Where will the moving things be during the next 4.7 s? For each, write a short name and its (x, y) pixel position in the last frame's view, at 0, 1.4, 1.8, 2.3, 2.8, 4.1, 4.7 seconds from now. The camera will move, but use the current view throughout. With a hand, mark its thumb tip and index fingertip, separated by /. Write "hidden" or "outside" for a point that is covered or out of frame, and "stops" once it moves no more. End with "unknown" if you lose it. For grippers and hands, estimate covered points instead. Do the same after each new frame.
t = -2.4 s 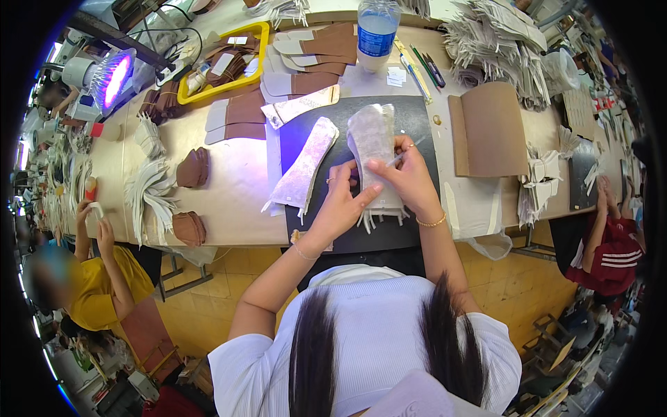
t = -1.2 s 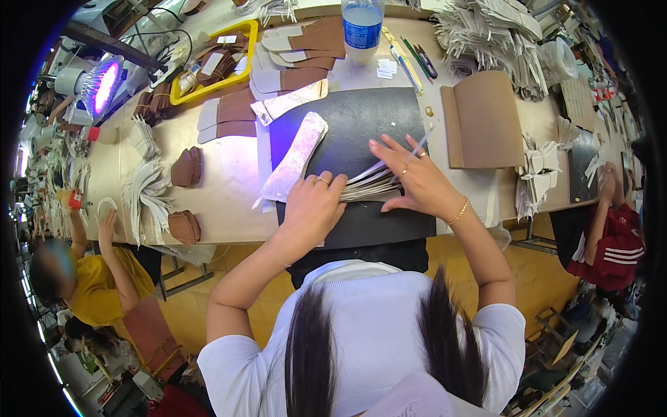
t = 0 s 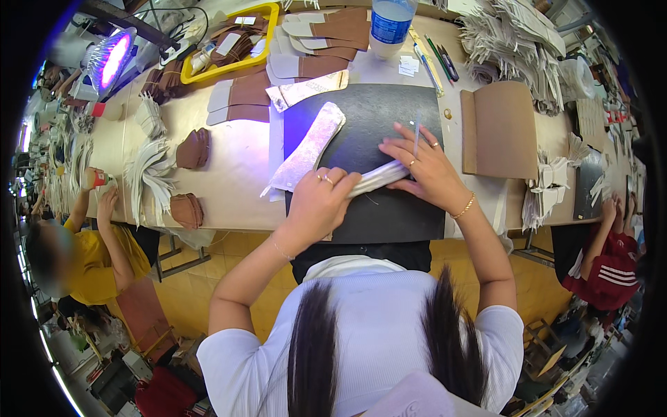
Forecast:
stack of pale fabric pieces: (365, 182) (319, 146) (345, 186) stops
tan slotted template: (307, 90) (307, 90) (307, 90) (319, 85) (326, 135) (364, 183) (362, 183)
thin translucent pen: (416, 139) hidden (448, 152) (418, 147) (422, 147) (419, 150) (431, 153)
left hand: (351, 197)/(356, 177) (336, 151)/(324, 127) (372, 196)/(377, 168) (333, 88)/(322, 73) (335, 139)/(324, 125) (364, 199)/(366, 181) (367, 196)/(368, 182)
right hand: (393, 186)/(382, 149) (414, 119)/(410, 103) (433, 132)/(426, 127) (427, 140)/(413, 139) (437, 142)/(422, 131) (436, 143)/(416, 131) (428, 142)/(414, 130)

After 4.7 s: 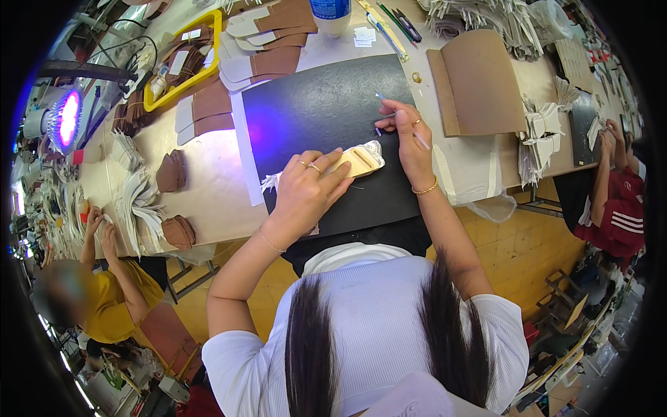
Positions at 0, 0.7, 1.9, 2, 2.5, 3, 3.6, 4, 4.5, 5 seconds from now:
stack of pale fabric pieces: (328, 174) (328, 174) (328, 174) (328, 174) (320, 181) (310, 179) (312, 186) (317, 179) (331, 175) (331, 175)
tan slotted template: (333, 170) (329, 171) (316, 153) (299, 140) (215, 108) (194, 130) (199, 140) (300, 112) (338, 163) (342, 162)
thin translucent pen: (404, 122) (399, 175) (392, 185) (393, 184) (388, 179) (332, 142) (340, 151) (373, 141) (423, 168) (422, 162)
pale fabric piece: hidden hidden hidden hidden (311, 150) (293, 149) (294, 140) (294, 134) (295, 124) (295, 124)
left hand: (345, 181)/(343, 166) (350, 181)/(347, 165) (325, 160)/(321, 141) (308, 150)/(300, 132) (224, 113)/(215, 97) (207, 135)/(194, 122) (218, 143)/(206, 130) (310, 120)/(303, 105) (349, 174)/(349, 159) (356, 173)/(355, 159)
right hand: (398, 111)/(382, 102) (371, 166)/(372, 162) (370, 180)/(370, 163) (371, 179)/(370, 163) (370, 172)/(365, 159) (311, 152)/(328, 138) (326, 179)/(331, 160) (348, 159)/(356, 150) (399, 155)/(404, 150) (398, 156)/(404, 150)

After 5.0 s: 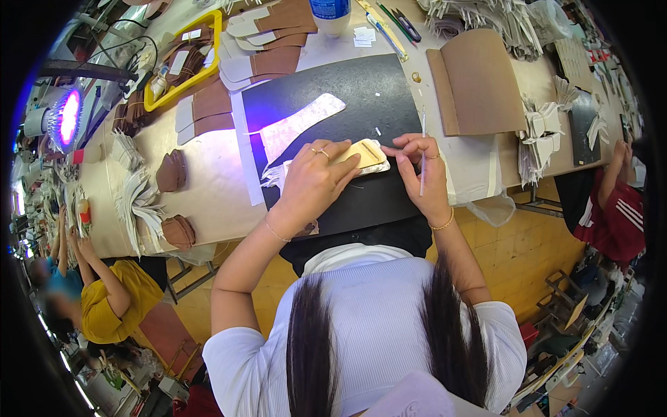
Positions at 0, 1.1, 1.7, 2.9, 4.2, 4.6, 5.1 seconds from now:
tan slotted template: (342, 162) (336, 165) (303, 142) (336, 168) (334, 170) (335, 159) (324, 159)
thin translucent pen: (422, 162) (407, 162) (402, 194) (409, 166) (395, 170) (413, 169) (409, 173)
left hand: (356, 173)/(355, 159) (357, 172)/(358, 158) (309, 151)/(301, 132) (345, 179)/(346, 166) (351, 178)/(350, 166) (342, 170)/(342, 151) (328, 169)/(328, 148)
right hand: (397, 156)/(404, 149) (381, 159)/(384, 156) (373, 185)/(368, 166) (398, 164)/(386, 149) (371, 174)/(377, 169) (397, 168)/(390, 153) (394, 172)/(386, 150)

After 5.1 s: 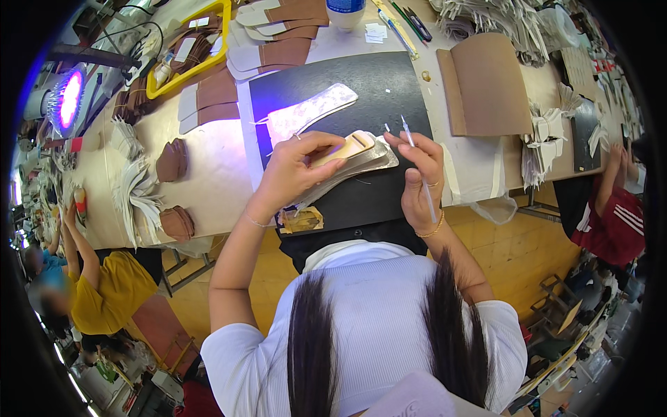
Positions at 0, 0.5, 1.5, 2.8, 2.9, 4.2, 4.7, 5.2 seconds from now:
tan slotted template: (331, 152) (268, 120) (340, 157) (312, 145) (304, 138) (345, 161) (342, 162) (347, 163)
thin translucent pen: (420, 170) (398, 174) (418, 164) (418, 181) (418, 181) (427, 164) (402, 169) (421, 165)
left hand: (335, 163)/(336, 142) (277, 129)/(274, 108) (354, 169)/(352, 155) (322, 160)/(315, 144) (312, 154)/(304, 139) (357, 172)/(358, 160) stops
right hand: (405, 168)/(398, 146) (378, 173)/(379, 155) (407, 163)/(399, 140) (398, 167)/(388, 159) (398, 168)/(388, 159) (411, 155)/(400, 150) (383, 161)/(383, 158) (399, 158)/(396, 154)

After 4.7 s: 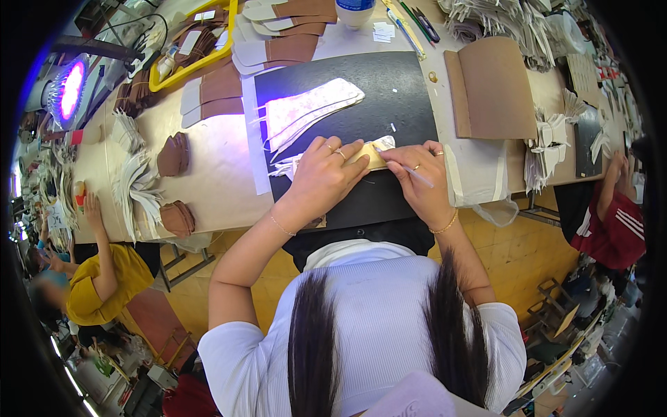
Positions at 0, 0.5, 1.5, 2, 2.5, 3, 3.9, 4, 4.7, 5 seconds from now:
tan slotted template: (346, 161) (352, 162) (349, 152) (358, 158) (354, 161) (352, 162) (345, 135) (339, 128) (314, 101) (350, 158)
thin translucent pen: (406, 169) (426, 166) (434, 160) (436, 159) (423, 169) (423, 170) (423, 170) (418, 178) (417, 167) (427, 160)
pale fabric piece: hidden hidden hidden hidden hidden hidden hidden (347, 134) (311, 103) (310, 106)
left hand: (363, 171)/(364, 158) (366, 171)/(363, 161) (353, 165)/(355, 152) (369, 171)/(372, 160) (370, 173)/(374, 161) (369, 172)/(373, 159) (356, 146)/(351, 123) (347, 138)/(342, 116) (326, 110)/(320, 98) (358, 171)/(360, 158)
right hand: (388, 161)/(388, 158) (404, 158)/(401, 154) (424, 152)/(411, 148) (426, 153)/(411, 145) (402, 158)/(398, 156) (399, 168)/(402, 169) (410, 169)/(403, 153) (396, 173)/(394, 155) (402, 163)/(393, 147) (419, 157)/(406, 143)

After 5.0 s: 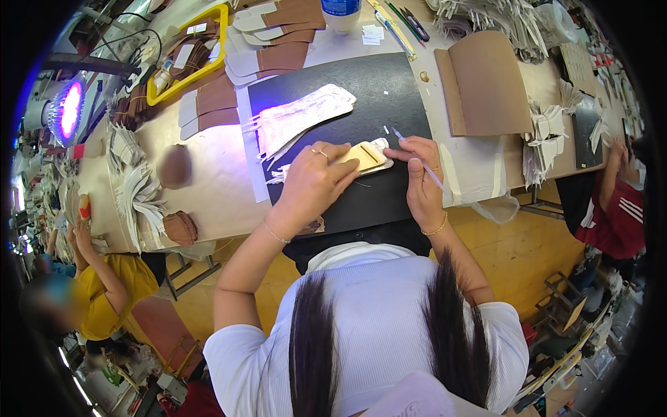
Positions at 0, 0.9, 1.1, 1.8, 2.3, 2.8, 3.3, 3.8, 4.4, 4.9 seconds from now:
tan slotted template: (344, 163) (342, 164) (341, 165) (330, 151) (299, 109) (347, 163) (344, 164) (344, 164) (343, 164) (344, 176)
thin translucent pen: (420, 161) (400, 168) (404, 170) (417, 168) (417, 168) (426, 161) (409, 170) (411, 171) (420, 168) (416, 160)
left hand: (353, 174)/(354, 162) (357, 176)/(357, 164) (358, 175)/(357, 163) (338, 162)/(333, 146) (307, 118)/(305, 103) (360, 174)/(362, 162) (361, 174)/(363, 161) (361, 173)/(363, 160) (361, 175)/(364, 162) (354, 188)/(360, 178)
right hand: (412, 158)/(399, 144) (381, 163)/(379, 156) (381, 166)/(385, 162) (400, 161)/(391, 153) (399, 160)/(392, 152) (413, 154)/(402, 148) (392, 162)/(389, 156) (386, 166)/(387, 161) (397, 162)/(398, 161) (397, 153)/(388, 153)

